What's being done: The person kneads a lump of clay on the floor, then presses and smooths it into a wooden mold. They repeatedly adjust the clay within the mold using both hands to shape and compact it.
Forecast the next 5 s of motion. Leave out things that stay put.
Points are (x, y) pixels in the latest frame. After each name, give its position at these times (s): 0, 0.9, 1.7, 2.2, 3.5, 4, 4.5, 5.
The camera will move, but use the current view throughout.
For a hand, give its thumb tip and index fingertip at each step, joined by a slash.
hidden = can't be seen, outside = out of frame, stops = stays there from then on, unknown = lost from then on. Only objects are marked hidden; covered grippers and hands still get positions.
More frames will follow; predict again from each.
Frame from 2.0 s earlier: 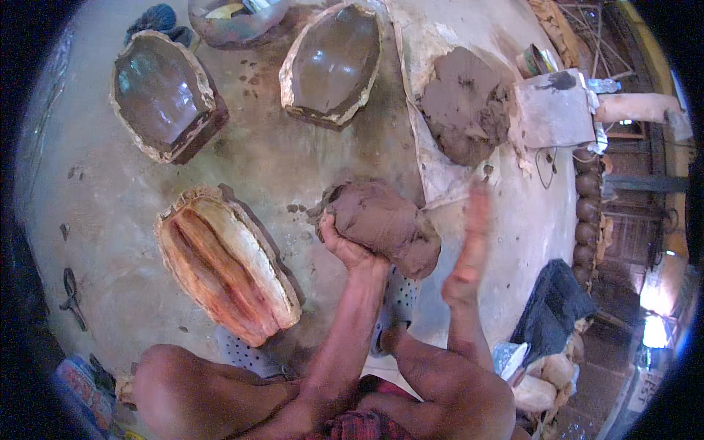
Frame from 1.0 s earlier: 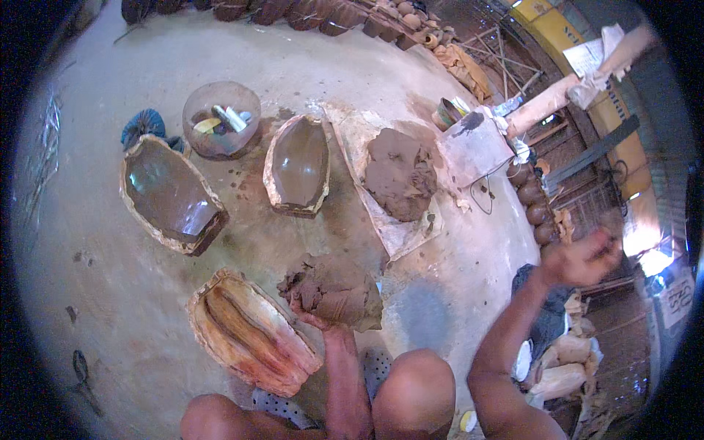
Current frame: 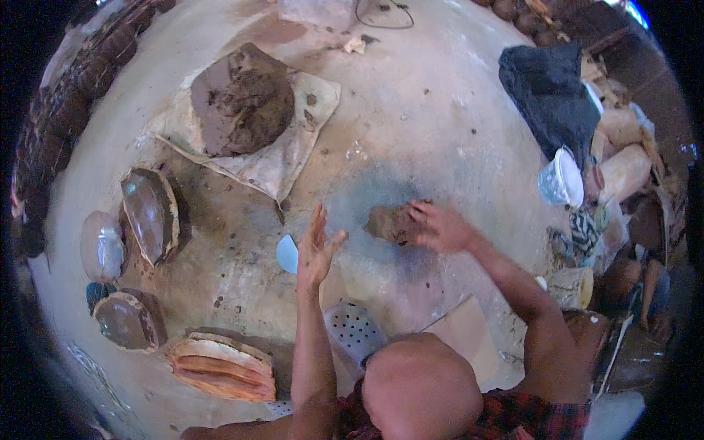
hand-sized lump of brown clay: (394, 224) (424, 242) (390, 224) (393, 224) (401, 235) (400, 254) (398, 241) (392, 202)
left hand: (345, 234)/(317, 205) (409, 213)/(405, 215) (401, 195)/(394, 167) (430, 215)/(420, 187) (400, 245)/(384, 218) (411, 281)/(412, 254) (412, 258)/(411, 232) (382, 172)/(376, 146)
right hand: (414, 245)/(410, 208) (419, 212)/(418, 200) (384, 200)/(384, 176) (401, 222)/(409, 201) (411, 251)/(424, 220) (406, 271)/(430, 242) (405, 250)/(416, 226) (382, 169)/(389, 145)

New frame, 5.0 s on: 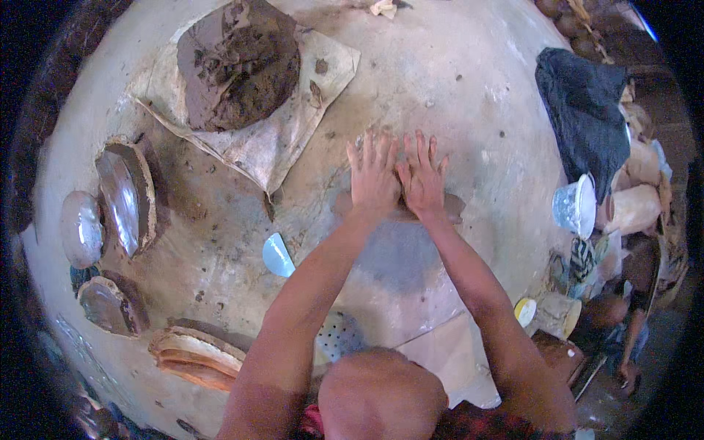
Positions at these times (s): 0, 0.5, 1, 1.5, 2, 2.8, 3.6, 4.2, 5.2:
hand-sized lump of brown clay: (400, 207) (397, 216) (393, 268) (402, 259) (400, 227) (404, 206) (448, 233) (390, 229) (372, 238)
left hand: (395, 169)/(394, 138) (378, 192)/(375, 163) (362, 284)/(354, 252) (383, 249)/(366, 241) (369, 229)/(365, 204) (415, 162)/(415, 128) (390, 252)/(382, 220) (300, 335)/(266, 293) outside
right hand: (396, 166)/(409, 138) (384, 186)/(413, 162) (421, 289)/(438, 262) (448, 246)/(437, 243) (447, 225)/(449, 207) (415, 158)/(436, 129) (397, 203)/(416, 177) (390, 218)/(412, 194) (390, 263)/(387, 213)

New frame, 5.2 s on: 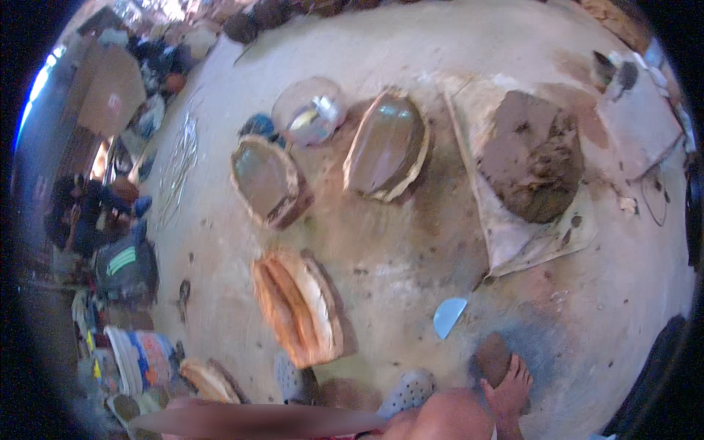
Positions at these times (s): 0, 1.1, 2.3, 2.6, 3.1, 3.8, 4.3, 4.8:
hand-sized lump of brown clay: (494, 359) (402, 343) (283, 322) (277, 318) (289, 314) (277, 321) (305, 314) (289, 316)
ribbed orange oval mold: (297, 308) (295, 312) (265, 323) (279, 317) stops
left hand: (207, 390)/(199, 385) (298, 346)/(293, 318) (245, 313)/(268, 304) (258, 319)/(271, 306) (266, 318)/(275, 307) (269, 317)/(280, 307) (263, 316)/(273, 306) (262, 313)/(273, 304)
right hand: (484, 384)/(520, 353) (395, 375)/(420, 321) (181, 328)/(182, 278) (226, 329)/(229, 307) (243, 317)/(250, 305) (242, 288)/(249, 278) (299, 275)/(307, 268) (269, 261)/(277, 252)

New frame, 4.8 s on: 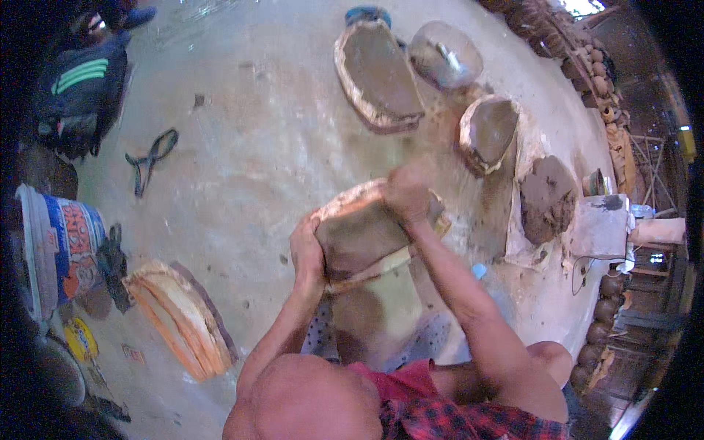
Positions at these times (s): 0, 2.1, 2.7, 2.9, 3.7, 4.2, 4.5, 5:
hand-sized lump of brown clay: (372, 234) (382, 225) (381, 228) (386, 228) (360, 241) (363, 234) stops
ribbed orange oval mold: (376, 232) (380, 224) (379, 226) (377, 230) (363, 233) stops
left hand: (315, 219)/(324, 211) (303, 219)/(318, 214) (303, 225)/(314, 220) (296, 228)/(311, 222) (296, 229)/(313, 222) (293, 225)/(306, 217) (287, 224)/(301, 215) (288, 234)/(304, 223)
right hand: (391, 165)/(404, 161) (314, 214)/(328, 167) (278, 243)/(287, 187) (304, 242)/(316, 181) (340, 243)/(351, 189) (368, 229)/(385, 180) (382, 224)/(392, 179) (354, 237)/(364, 186)

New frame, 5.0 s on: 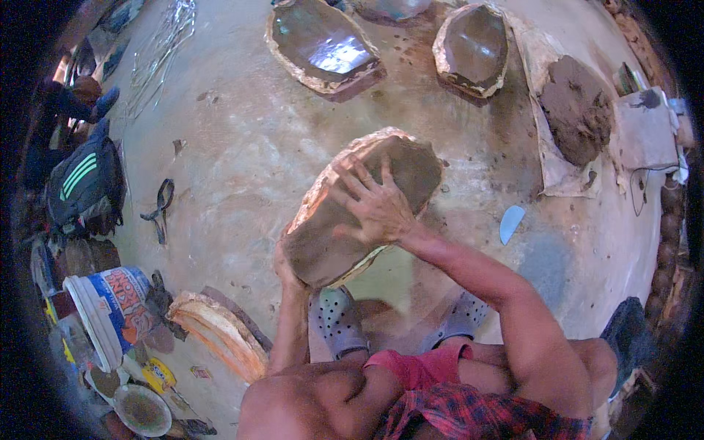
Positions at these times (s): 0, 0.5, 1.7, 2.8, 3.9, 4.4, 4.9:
hand-sized lump of brown clay: (359, 214) (362, 213) (371, 203) (363, 213) (379, 207) (384, 205) (375, 210)
ribbed orange oval mold: (359, 209) (365, 205) (371, 200) (360, 208) (367, 203) stops
left hand: (285, 234)/(300, 217) (294, 226)/(307, 211) (311, 224)/(324, 216) (307, 211)/(318, 194) (306, 211)/(317, 196) (305, 211)/(317, 197) (309, 206)/(320, 194)
right hand: (334, 222)/(327, 166) (315, 229)/(319, 172) (284, 215)/(278, 184) (304, 154)/(326, 171) (361, 127)/(382, 141) (371, 132)/(403, 134) (338, 148)/(372, 152)

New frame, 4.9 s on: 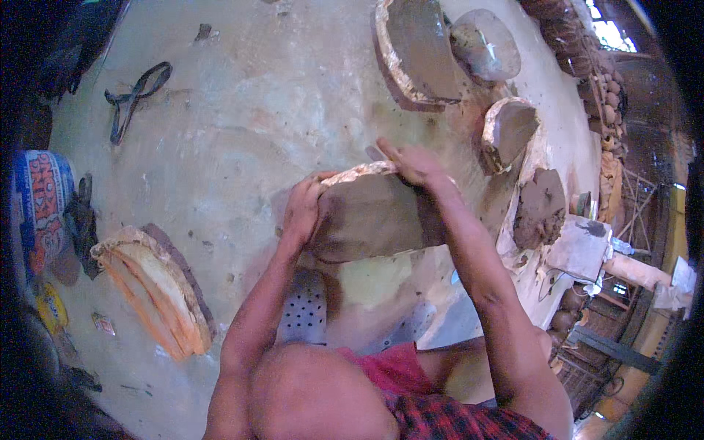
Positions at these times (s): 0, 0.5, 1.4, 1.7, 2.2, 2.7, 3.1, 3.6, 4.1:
hand-sized lump of brown clay: (381, 218) (383, 215) (393, 214) (397, 211) (382, 220) (385, 219) (387, 220) (388, 219) (402, 214)
left hand: (325, 185)/(334, 176) (322, 177)/(335, 173) (328, 180)/(339, 170) (321, 178)/(328, 171) (314, 181)/(326, 173) (310, 183)/(326, 176) (306, 195)/(319, 181) (305, 198)/(320, 183) (308, 198)/(327, 183)
right hand: (376, 145)/(391, 162) (351, 146)/(376, 163) (283, 197)/(298, 126) (272, 205)/(293, 125) (354, 180)/(383, 124) (396, 186)/(417, 133) (427, 178)/(455, 131) (346, 219)/(369, 160) (307, 256)/(328, 186)

